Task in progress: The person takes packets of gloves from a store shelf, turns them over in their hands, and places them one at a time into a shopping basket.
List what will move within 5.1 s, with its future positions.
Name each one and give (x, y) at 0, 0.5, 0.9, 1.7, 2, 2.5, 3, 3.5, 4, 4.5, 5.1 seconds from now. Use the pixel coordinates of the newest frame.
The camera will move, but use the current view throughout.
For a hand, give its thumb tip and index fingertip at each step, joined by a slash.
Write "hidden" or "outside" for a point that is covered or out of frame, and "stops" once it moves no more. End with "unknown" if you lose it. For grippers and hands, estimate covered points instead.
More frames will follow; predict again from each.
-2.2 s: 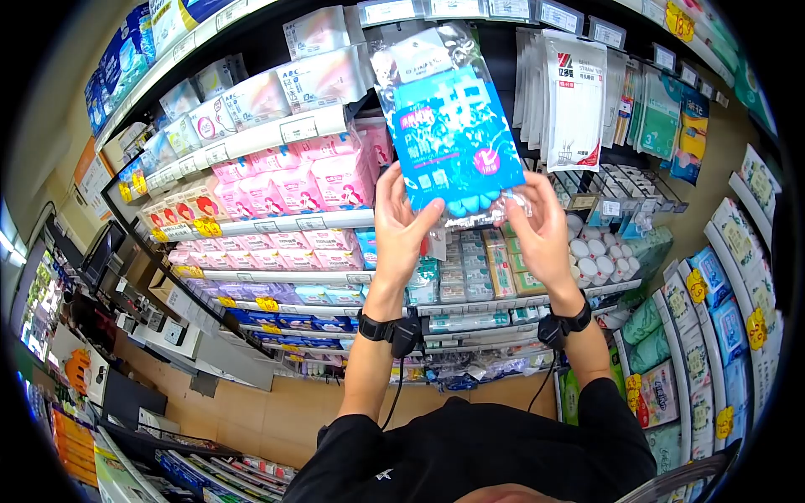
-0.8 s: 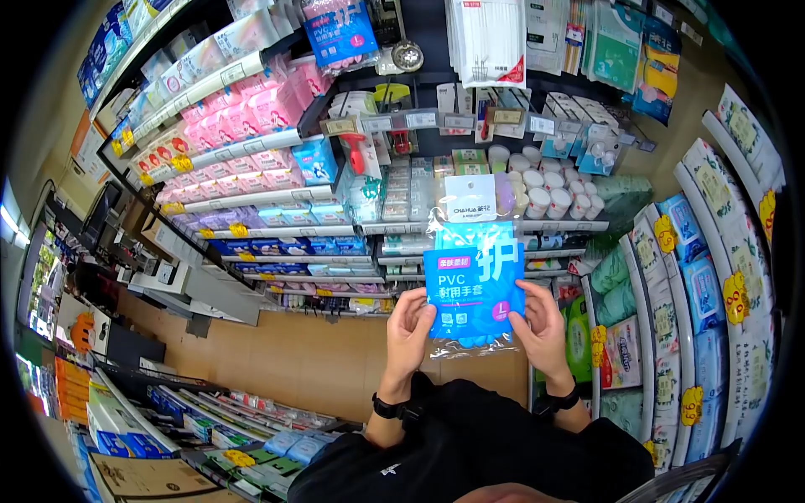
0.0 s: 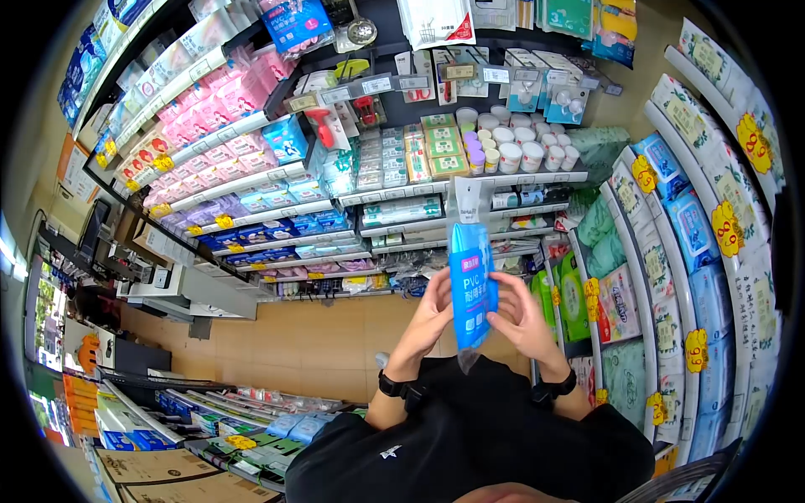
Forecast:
packet of blue gloves: (472, 277) (472, 285) (482, 280) (481, 278) (481, 278) (482, 279) (484, 280) (484, 296) (480, 301) (480, 312) (487, 298)
left hand: (462, 299)/(455, 269) (470, 307)/(466, 284) (451, 298)/(445, 282) (439, 295)/(440, 283) (439, 294)/(439, 283) (437, 293)/(440, 283) (440, 295)/(443, 285) (453, 303)/(450, 288) (474, 312)/(473, 296) (479, 329)/(470, 294) (468, 316)/(455, 295)
right hand: (489, 318)/(493, 276) (502, 315)/(497, 286) (517, 310)/(515, 286) (521, 303)/(520, 283) (521, 303)/(522, 279) (522, 303)/(524, 279) (521, 306)/(524, 281) (507, 316)/(519, 284) (488, 336)/(493, 298) (487, 343)/(490, 305) (506, 324)/(505, 303)

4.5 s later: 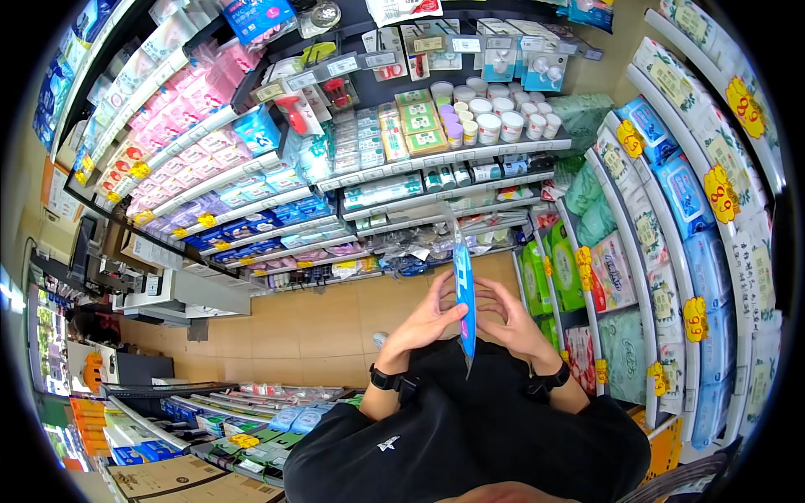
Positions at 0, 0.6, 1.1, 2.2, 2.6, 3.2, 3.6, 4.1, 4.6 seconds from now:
packet of blue gloves: (465, 289) (471, 274) (480, 271) (537, 305) (576, 378) (613, 457) (619, 471) (643, 476) (647, 466)
left hand: (465, 307)/(455, 271) (453, 294)/(439, 273) (445, 282)/(442, 264) (506, 283)/(517, 271) (562, 350)/(570, 344) (607, 437)/(615, 432) (622, 454)/(630, 449) (639, 469)/(651, 458) (644, 461)/(656, 447)
right hand: (475, 322)/(475, 281) (493, 300)/(490, 278) (511, 288)/(511, 272) (539, 351)/(559, 339) (572, 418)/(588, 410) (601, 483)/(613, 477) (601, 493)/(612, 490) (630, 496)/(641, 491) (638, 481)/(647, 474)

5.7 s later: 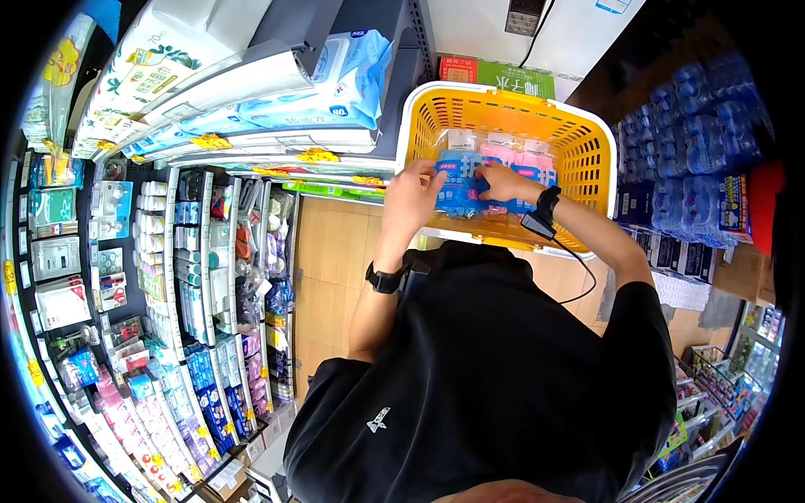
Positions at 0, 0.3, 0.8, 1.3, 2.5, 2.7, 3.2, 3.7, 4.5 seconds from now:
left hand: (443, 176)/(432, 167) (418, 180)/(412, 176) (412, 185)/(407, 184) (406, 190)/(403, 185) (189, 370)/(188, 362) (189, 389)/(189, 383) (175, 380)/(175, 376) (144, 368)/(143, 366) (114, 465)/(105, 462)
right hand: (482, 201)/(477, 177) (470, 216)/(443, 181) (465, 219)/(440, 186) (457, 210)/(440, 179) (202, 368)/(187, 355) (193, 382)/(181, 373) (168, 363)/(159, 356) (138, 328)/(133, 327) (108, 356)/(105, 353)

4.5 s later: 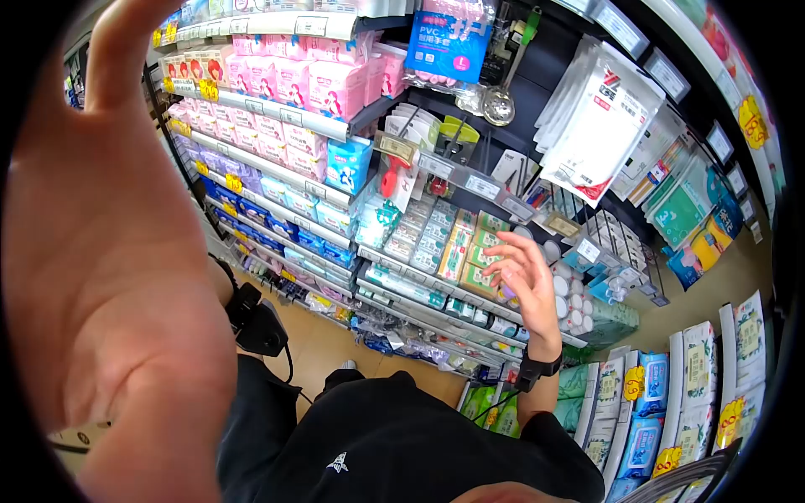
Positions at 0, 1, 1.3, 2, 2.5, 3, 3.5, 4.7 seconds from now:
packet of pink gloves: (449, 38) (449, 38) (449, 38) (454, 40) (457, 41) (454, 41) (452, 47) (427, 65)
right hand: (506, 268)/(504, 235) (468, 96)/(491, 83) (469, 94)/(485, 85) (464, 84)/(471, 79) (482, 78)/(485, 71) (472, 89)/(478, 76) (475, 96)/(483, 80) (456, 142)/(473, 118)

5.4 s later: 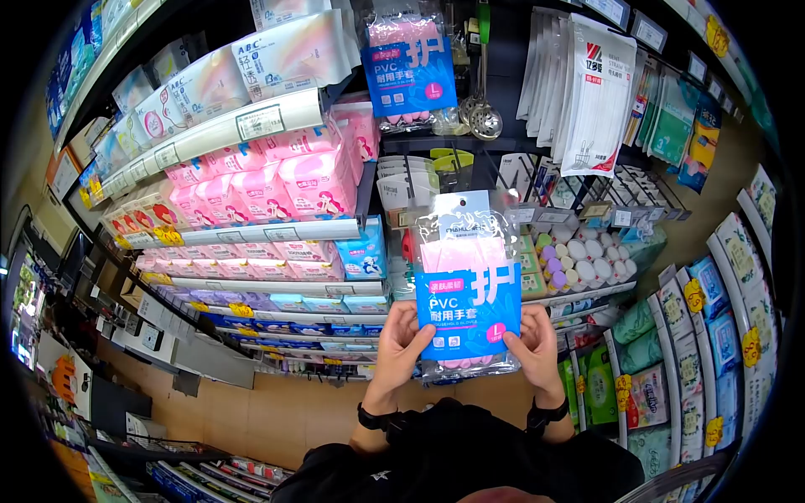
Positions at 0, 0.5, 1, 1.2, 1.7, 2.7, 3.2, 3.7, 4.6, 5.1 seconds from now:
packet of pink gloves: (467, 292) (485, 314) (511, 363) (517, 382) (550, 398) (525, 430) (521, 432) (520, 429) stops
left hand: (432, 329)/(425, 307) (452, 352)/(448, 326) (477, 397)/(474, 375) (494, 416)/(488, 394) (545, 446)/(551, 419) (499, 451)/(501, 435) (492, 451)/(494, 436) (490, 449)/(492, 434) (493, 443)/(495, 427) (508, 447)/(501, 426)
right hand: (504, 336)/(513, 314) (521, 357)/(529, 337) (544, 395)/(553, 367) (544, 408)/(558, 380) (549, 432)/(549, 403) (553, 441)/(546, 424) (551, 444)/(552, 425) (552, 442)/(551, 423) (555, 435)/(554, 416) (545, 437)/(558, 415)

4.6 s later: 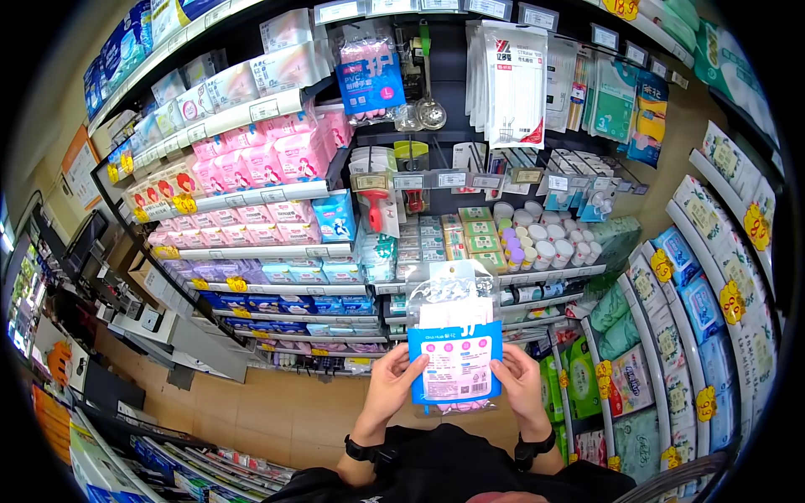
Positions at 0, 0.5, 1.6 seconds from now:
packet of pink gloves: (455, 345) (450, 344) (480, 363)
left hand: (426, 359)/(429, 347) (440, 365)/(434, 344) (452, 364)/(454, 350)
right hand: (492, 363)/(490, 346) (481, 364)/(490, 339) (503, 375)/(493, 368)

